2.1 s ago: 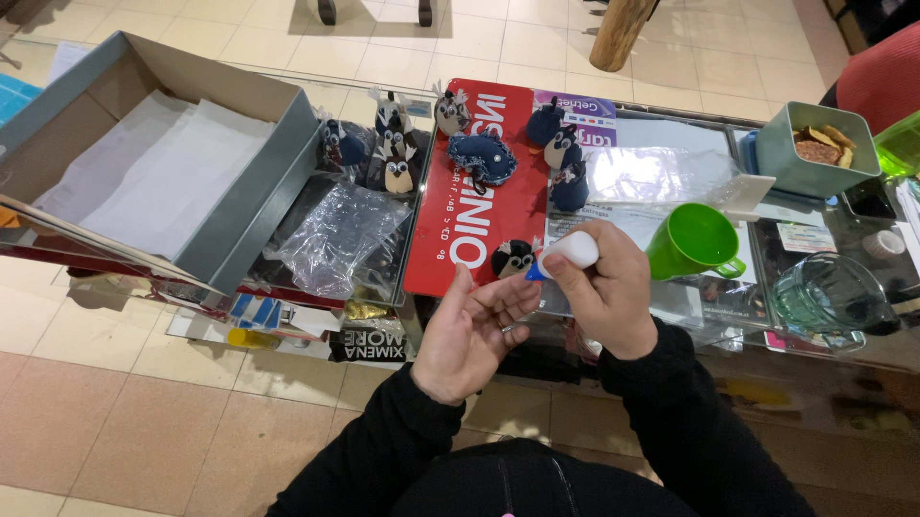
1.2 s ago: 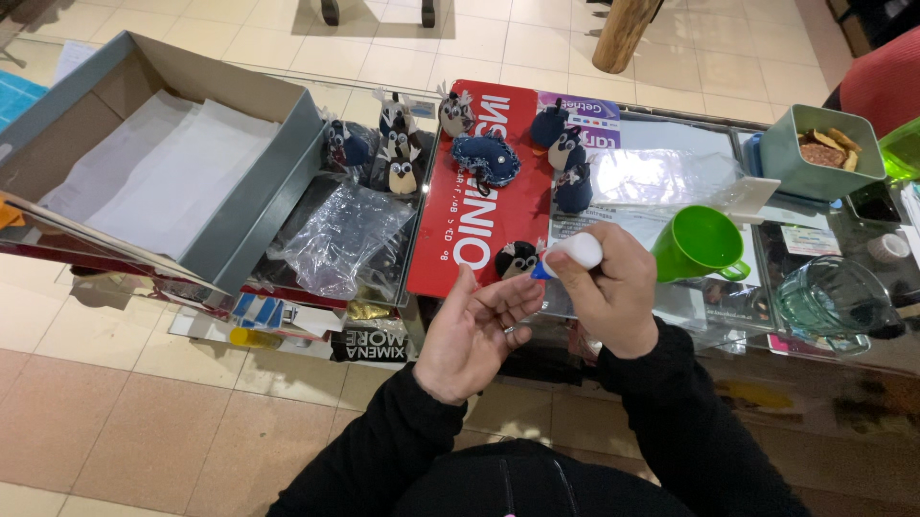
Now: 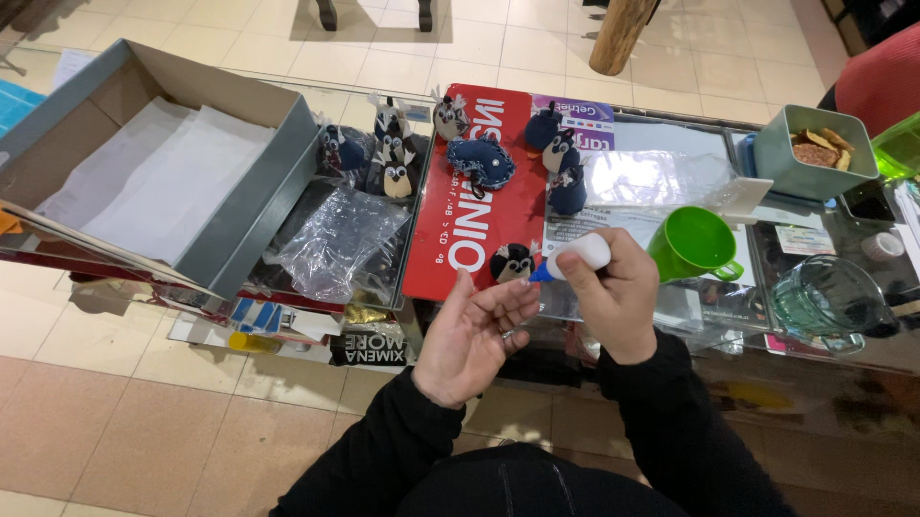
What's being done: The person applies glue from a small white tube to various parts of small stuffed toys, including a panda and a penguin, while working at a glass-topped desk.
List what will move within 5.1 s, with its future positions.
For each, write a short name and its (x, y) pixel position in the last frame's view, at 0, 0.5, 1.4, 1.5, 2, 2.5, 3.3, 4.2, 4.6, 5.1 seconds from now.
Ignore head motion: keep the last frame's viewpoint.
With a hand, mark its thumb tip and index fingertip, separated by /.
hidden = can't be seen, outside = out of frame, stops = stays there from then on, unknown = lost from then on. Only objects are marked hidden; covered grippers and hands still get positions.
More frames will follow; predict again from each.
white glue bottle with blue tip: (576, 256) (592, 245) (582, 257) stops
black stuffed penguin toy with cream belly: (512, 264) (512, 264) (512, 264) (512, 264) (514, 266) (515, 277) (513, 285) (506, 294) stops
left hand: (460, 272)/(528, 282) (471, 276)/(523, 283) (462, 265)/(477, 270) (460, 262)/(476, 267) (478, 253)/(479, 252) (477, 247)/(476, 249) (502, 262)/(496, 254) (484, 259)/(484, 258) (463, 252)/(476, 255) (481, 269)/(473, 247)
right hand: (567, 250)/(578, 253) (592, 242)/(597, 237) (568, 267)/(592, 248) (569, 269)/(596, 248) (496, 294)/(539, 252) (490, 289)/(526, 274) (487, 299)/(521, 281) (484, 311)/(515, 284) (483, 314)/(512, 285) (484, 318)/(506, 282)

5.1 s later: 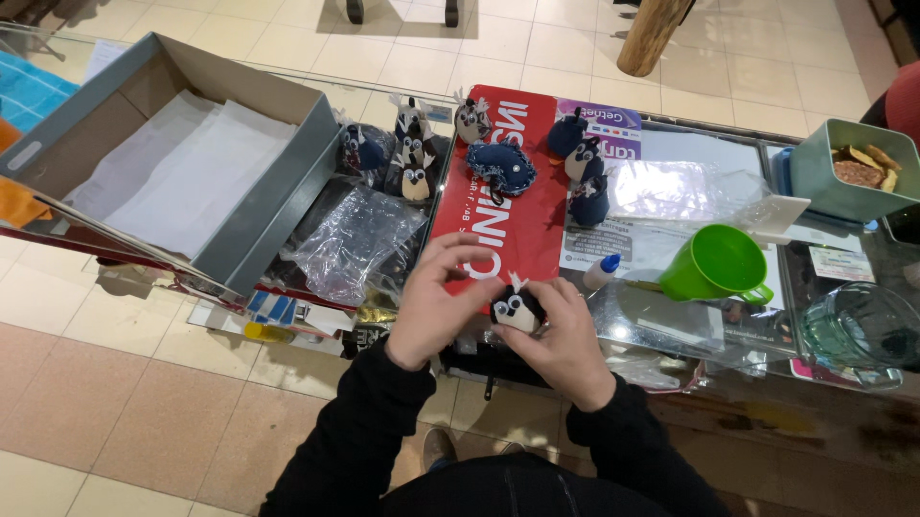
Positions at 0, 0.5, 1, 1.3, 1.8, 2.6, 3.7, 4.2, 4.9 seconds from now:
black stuffed penguin toy with cream belly: (516, 309) (516, 313) (516, 312) (521, 312) (532, 363) (521, 281) (509, 267) stops
left hand: (496, 278)/(489, 255) (510, 275)/(509, 283) (512, 281)/(504, 283) (494, 258)/(497, 262) (516, 320)/(539, 302) (422, 242)/(465, 239) (483, 290)/(527, 292) (490, 280)/(538, 283) (498, 279)/(547, 283)
right hand: (497, 326)/(521, 290) (501, 331)/(520, 291) (498, 328)/(517, 289) (505, 337)/(519, 293) (546, 396)/(512, 363) (501, 312)/(521, 271) (573, 299)/(598, 273) (581, 282)/(591, 255) (581, 263)/(592, 261)

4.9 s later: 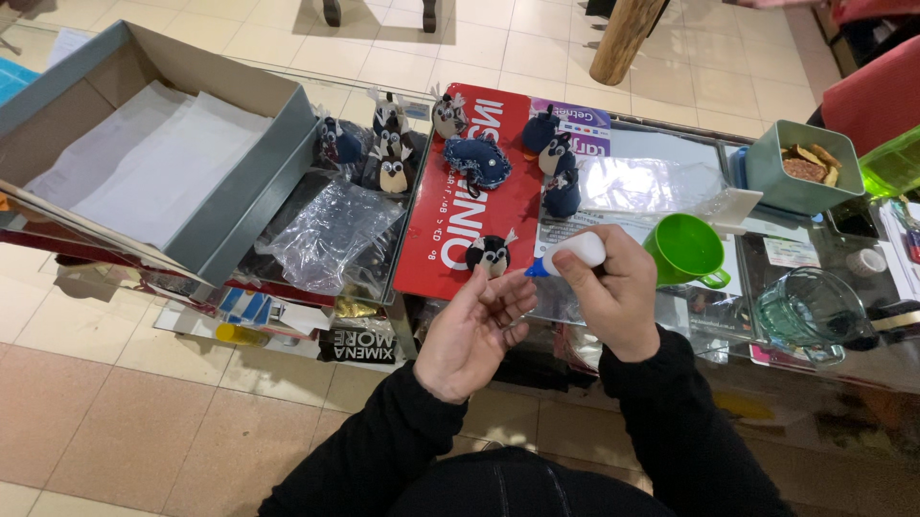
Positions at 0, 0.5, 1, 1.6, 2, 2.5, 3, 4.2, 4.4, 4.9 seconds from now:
white glue bottle with blue tip: (571, 254) (568, 255) (566, 255) (566, 252) (571, 258) (584, 260) (579, 271) (577, 256) stops
black stuffed penguin toy with cream belly: (489, 256) (489, 256) (489, 256) (489, 256) (489, 256) (489, 256) (489, 256) (488, 252) (485, 270) (502, 296)
left hand: (478, 266)/(525, 271) (479, 267)/(527, 274) (480, 266)/(526, 274) (480, 265)/(528, 274) (477, 267)/(526, 274) (468, 267)/(518, 273) (459, 269)/(482, 264) (404, 250)/(410, 238) (406, 246)/(411, 232) (495, 268)/(495, 245)
right hand: (557, 246)/(567, 245) (555, 250)/(571, 254) (552, 247)/(571, 254) (553, 245)/(573, 252) (557, 255)/(578, 259) (592, 261)/(591, 250) (566, 286)/(572, 263) (471, 276)/(508, 253) (484, 291)/(498, 257) (516, 325)/(512, 308)

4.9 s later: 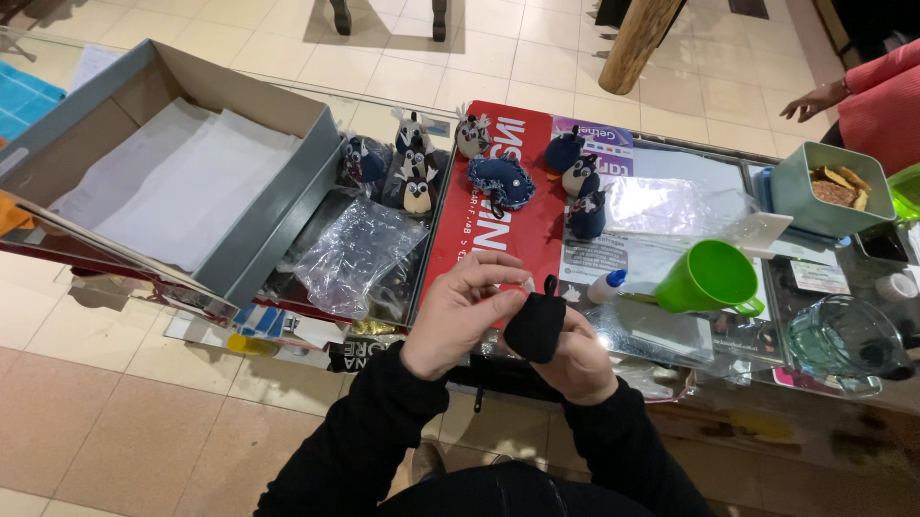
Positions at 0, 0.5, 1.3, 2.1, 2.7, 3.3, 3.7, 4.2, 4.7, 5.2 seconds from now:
black stuffed penguin toy with cream belly: (535, 326) (535, 338) (536, 344) (544, 317) (545, 315) (546, 316) (569, 301) stops
left hand: (528, 297)/(527, 273) (506, 270)/(513, 269) (524, 294)/(523, 291) (515, 294)/(514, 284) (520, 287)/(514, 282) (523, 285)/(512, 279) (508, 287)/(506, 279) (513, 274)/(518, 287) (520, 275)/(516, 280) (522, 276)/(518, 279)
right hand: (544, 351)/(541, 334) (539, 364)/(517, 327) (543, 366)/(527, 339) (556, 321)/(546, 298) (552, 320)/(549, 299) (552, 319)/(550, 299) (571, 309)/(580, 288) (564, 310)/(580, 291) stops

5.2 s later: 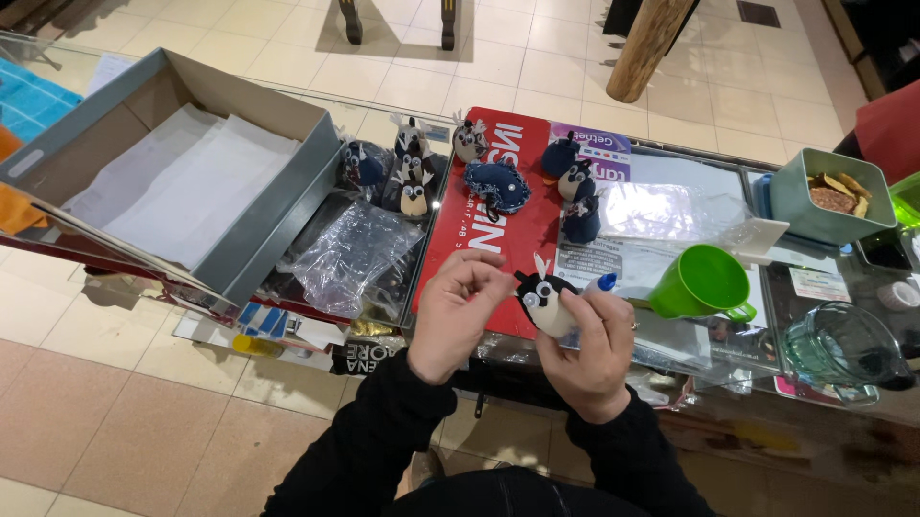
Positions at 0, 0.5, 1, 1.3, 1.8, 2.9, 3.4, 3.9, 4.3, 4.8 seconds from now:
black stuffed penguin toy with cream belly: (549, 304) (549, 291) (525, 291) (515, 304) (493, 288) (463, 188) stops
blue stuffed toy with patterned belly: (581, 223) (581, 223) (581, 223) (581, 223) (581, 223) (581, 223) (581, 223) (555, 227) (497, 301) (498, 300)
left hand: (511, 277)/(507, 281) (460, 269)/(473, 248) (429, 269)/(441, 255) (435, 273)/(430, 270) (422, 270)/(416, 271) (394, 259)/(415, 266) (385, 282)/(415, 286) (402, 288)/(433, 293) (391, 286)/(422, 292) (394, 286)/(425, 291)
right hand: (552, 310)/(566, 293) (544, 312)/(565, 290) (504, 307)/(532, 273) (487, 326)/(529, 282) (478, 307)/(498, 273) (485, 255)/(503, 256) (577, 195)/(594, 194) (545, 197)/(540, 182) (489, 274)/(489, 262) (512, 291)/(523, 262)

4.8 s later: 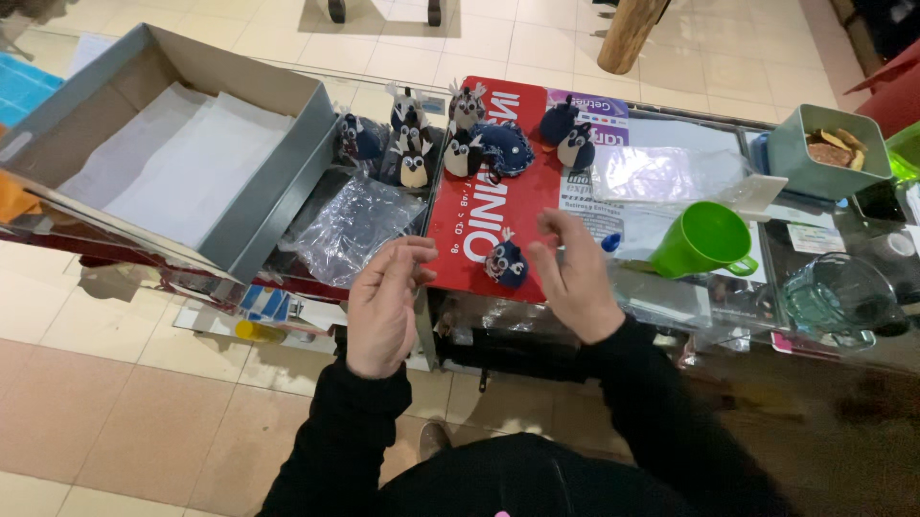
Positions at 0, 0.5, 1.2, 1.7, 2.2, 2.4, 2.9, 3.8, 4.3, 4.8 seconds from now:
blue stuffed toy with patterned belly: (505, 264) (508, 262) (512, 276) (530, 297) (530, 311) (532, 312) (533, 318) (524, 340) (523, 339) (507, 312)
left hand: (404, 248)/(434, 254) (408, 244)/(437, 251) (492, 265)/(485, 244) (514, 275)/(504, 256) (503, 256)/(498, 274) (511, 264)/(509, 268) (500, 254)/(513, 277) (540, 306)/(537, 294) (535, 296)/(527, 289) (478, 235)/(484, 251)
right hand: (519, 254)/(529, 225) (504, 271)/(522, 224) (507, 280)/(503, 258) (512, 307)/(514, 279) (516, 319)/(516, 294) (516, 319)/(518, 295) (516, 325)/(520, 299) (514, 342)/(510, 319) (512, 345)/(508, 322) (497, 328)/(492, 296)

